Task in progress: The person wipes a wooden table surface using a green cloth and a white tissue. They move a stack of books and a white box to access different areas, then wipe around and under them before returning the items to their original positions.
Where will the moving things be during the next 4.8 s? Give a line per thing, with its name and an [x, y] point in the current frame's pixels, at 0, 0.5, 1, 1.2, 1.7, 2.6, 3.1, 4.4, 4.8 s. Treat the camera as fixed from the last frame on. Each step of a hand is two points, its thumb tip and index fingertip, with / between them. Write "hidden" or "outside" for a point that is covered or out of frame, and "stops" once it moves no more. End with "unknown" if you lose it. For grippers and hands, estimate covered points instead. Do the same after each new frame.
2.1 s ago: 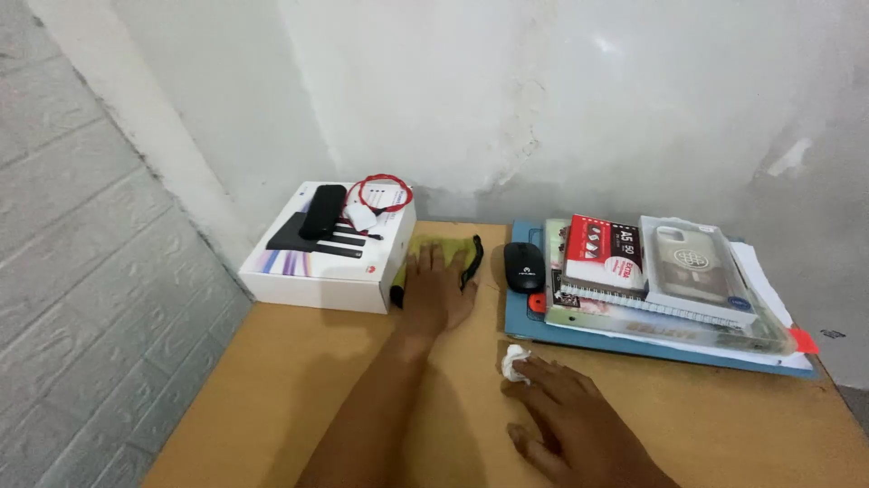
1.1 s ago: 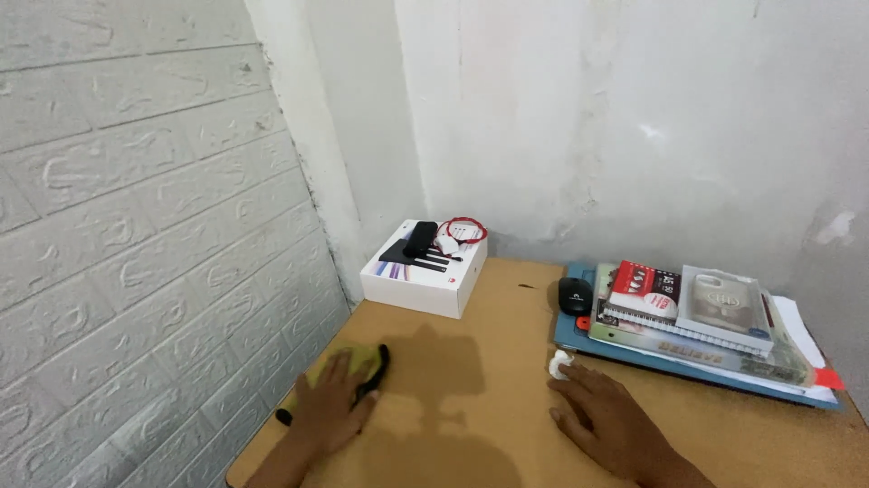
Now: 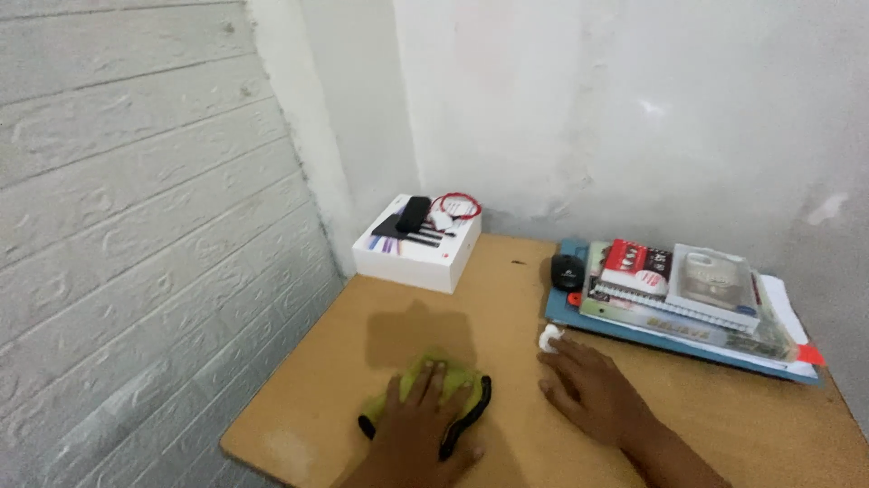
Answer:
green cloth with black trim: [426, 399] [304, 391] [374, 312] [404, 313] [488, 341] [504, 257] [509, 276] [503, 381] [495, 427]
crumpled white tissue: [550, 338] [550, 338] [550, 338] [550, 338] [550, 338] [550, 338] [550, 338] [550, 338] [520, 369]
left hand: [480, 449]/[469, 385] [355, 421]/[341, 370] [420, 327]/[398, 296] [451, 333]/[429, 298] [526, 371]/[520, 335] [536, 263]/[528, 246] [541, 291]/[537, 270] [514, 432]/[530, 418] [518, 367]/[532, 348]
right hand: [545, 385]/[539, 356] [544, 385]/[537, 356] [545, 383]/[536, 355] [547, 385]/[538, 356] [544, 384]/[536, 352] [541, 375]/[539, 344] [540, 382]/[536, 347] [551, 378]/[533, 345] [504, 417]/[496, 374]

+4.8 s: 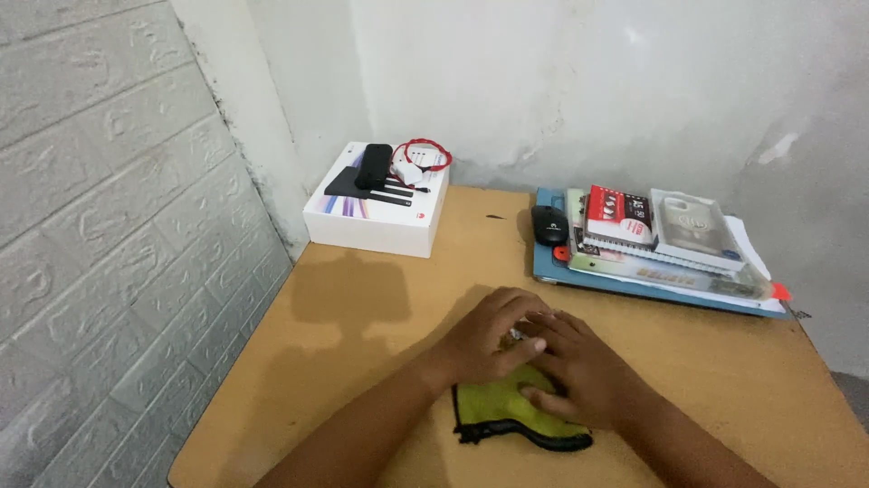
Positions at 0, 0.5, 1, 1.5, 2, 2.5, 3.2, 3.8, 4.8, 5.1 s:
green cloth with black trim: [513, 404] [486, 402] [662, 365] [743, 463] [561, 443] [533, 352] [620, 357] outside [519, 361] [503, 313]
crumpled white tissue: [517, 333] [506, 302] [505, 304] [507, 303] [507, 303] [498, 297] [492, 306] [500, 306] hidden hidden
left hand: [542, 341]/[550, 317] [504, 316]/[488, 310] [484, 308]/[476, 306] [493, 315]/[483, 307] [492, 316]/[482, 307] [488, 314]/[483, 305] [485, 318]/[478, 313] [482, 315]/[503, 310] [472, 300]/[482, 285] [462, 291]/[473, 276]
right hand: [521, 392]/[506, 347] [491, 423]/[465, 376] [650, 374]/[657, 330] [726, 482]/[751, 431] [543, 481]/[555, 410] [510, 357]/[496, 311] [589, 350]/[588, 313] [702, 486]/[723, 430] [464, 371]/[470, 321] [462, 324]/[463, 286]

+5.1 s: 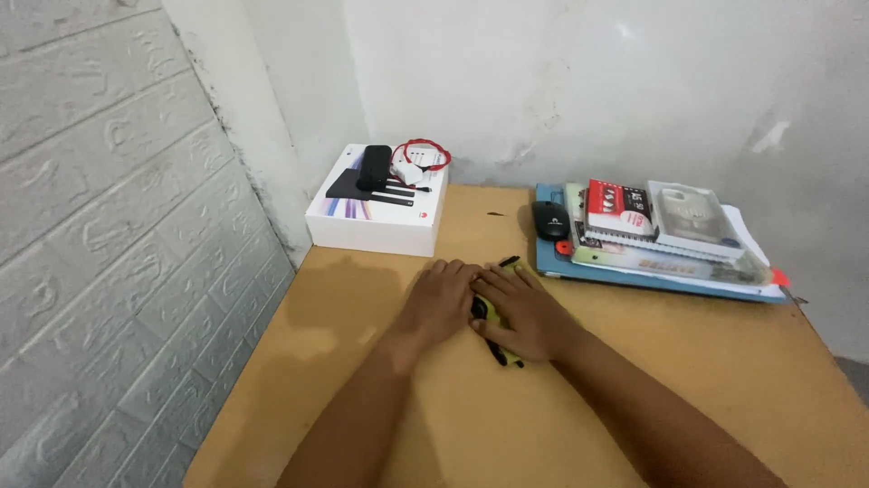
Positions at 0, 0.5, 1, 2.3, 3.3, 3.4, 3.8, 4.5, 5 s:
green cloth with black trim: [509, 312] [522, 308] [522, 307] [515, 317] [775, 478] outside outside [477, 303] [498, 221]
crumpled white tissue: hidden [466, 289] [463, 290] hidden [477, 302] [477, 303] [477, 304] [460, 297] [447, 291]
left hand: [467, 290]/[477, 276] [471, 292]/[476, 280] [467, 293]/[476, 277] [475, 296]/[476, 284] [483, 301]/[481, 292] [482, 303]/[480, 292] [483, 304]/[480, 292] [439, 275]/[438, 274] [461, 285]/[455, 284]
right hand: [469, 323]/[468, 286] [482, 315]/[474, 286] [480, 314]/[473, 285] [478, 328]/[479, 288] [710, 466]/[745, 443] outside/[701, 446] outside/[548, 440] [451, 306]/[450, 286] [471, 216]/[481, 206]

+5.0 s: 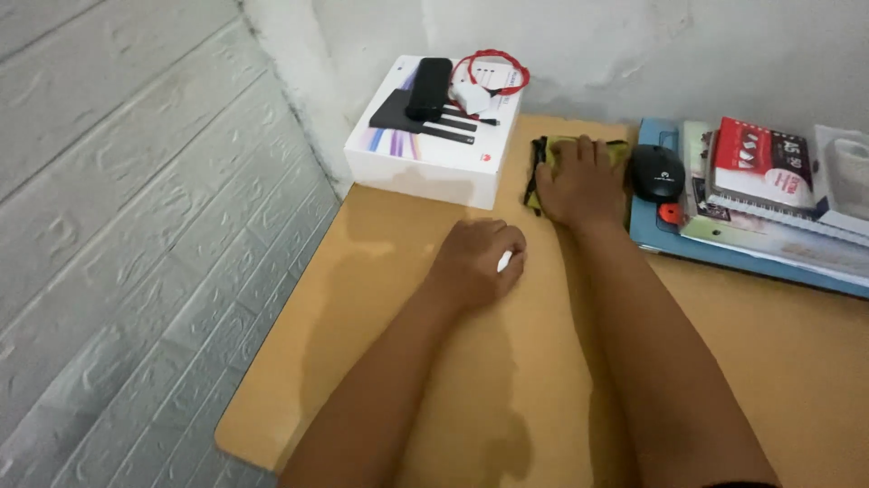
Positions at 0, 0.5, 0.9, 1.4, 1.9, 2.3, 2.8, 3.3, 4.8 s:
green cloth with black trim: [577, 171] [594, 145] [577, 167] [575, 226] [658, 376] [717, 382] [716, 379] [714, 373] [658, 355]
crumpled white tissue: [504, 260] [511, 253] [509, 260] [502, 268] [517, 277] stops
left hand: [521, 255]/[514, 253] [525, 253]/[525, 246] [523, 257]/[523, 249] [514, 263]/[508, 253] [524, 271]/[522, 266] [525, 272]/[524, 267] [525, 273]/[524, 267] [528, 275]/[524, 266] [528, 268]/[529, 264]
right hand: [543, 163]/[556, 150] [547, 140]/[568, 135] [524, 164]/[535, 149] [519, 219]/[522, 201] [609, 373]/[586, 332] [662, 364]/[646, 323] [663, 364]/[647, 323] [662, 361]/[648, 324] [637, 377]/[619, 322]

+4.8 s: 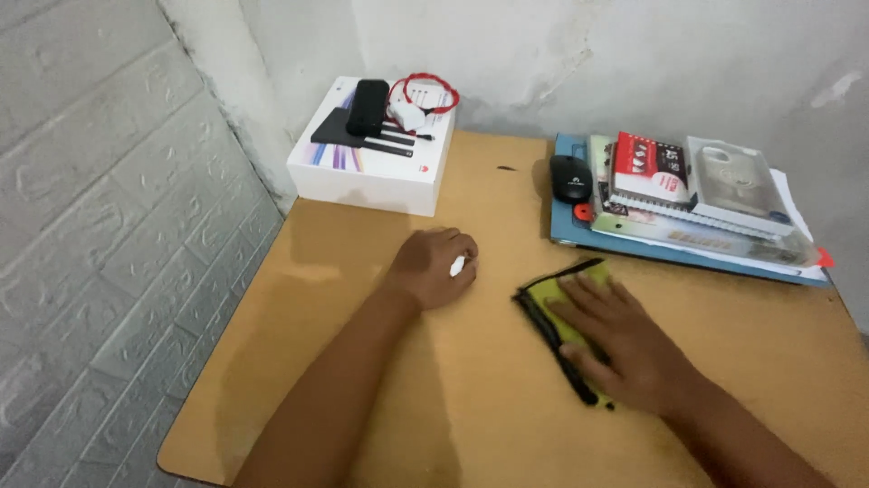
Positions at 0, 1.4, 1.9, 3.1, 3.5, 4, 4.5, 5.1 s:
green cloth with black trim: [577, 323] [482, 191] [605, 322] [607, 345] [598, 349] [589, 333] [621, 337] [619, 336]
crumpled white tissue: [458, 266] [447, 266] [455, 269] [438, 266] stops
left hand: [470, 262]/[470, 259] [455, 257]/[453, 256] [467, 265]/[460, 268] [552, 321]/[544, 316] [619, 348]/[593, 355] [531, 301]/[531, 280] [540, 308]/[538, 289] [533, 313]/[530, 297]
right hand: [565, 349]/[549, 302] [460, 198]/[462, 176] [583, 326]/[576, 288] [563, 330]/[558, 296] [567, 340]/[555, 303] [566, 326]/[558, 299] [613, 312]/[598, 299] [607, 295]/[601, 296]

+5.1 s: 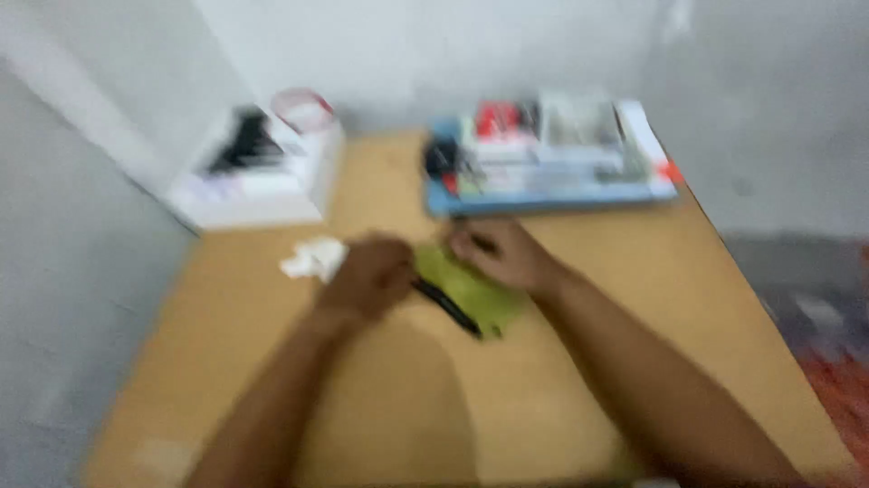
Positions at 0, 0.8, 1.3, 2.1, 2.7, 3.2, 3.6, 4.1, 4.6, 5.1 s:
green cloth with black trim: [468, 282] [459, 285] [464, 307] [424, 270] [429, 293] [415, 272] [410, 265] [423, 276] stops
left hand: [409, 283]/[411, 269] [419, 285]/[410, 272] [503, 353]/[443, 267] [396, 280]/[383, 246] [437, 323]/[393, 258] [433, 308]/[406, 217] [418, 272]/[405, 216] [409, 232]/[388, 244] [457, 212]/[429, 200] [450, 204]/[425, 205]
right hand: [450, 248]/[455, 251] [418, 247]/[433, 227] [430, 251]/[458, 261] [369, 240]/[382, 243] [379, 245]/[396, 249] [418, 249]/[398, 234] [414, 252]/[402, 245] [714, 156]/[712, 140] [670, 145]/[664, 143] [661, 146]/[657, 150]

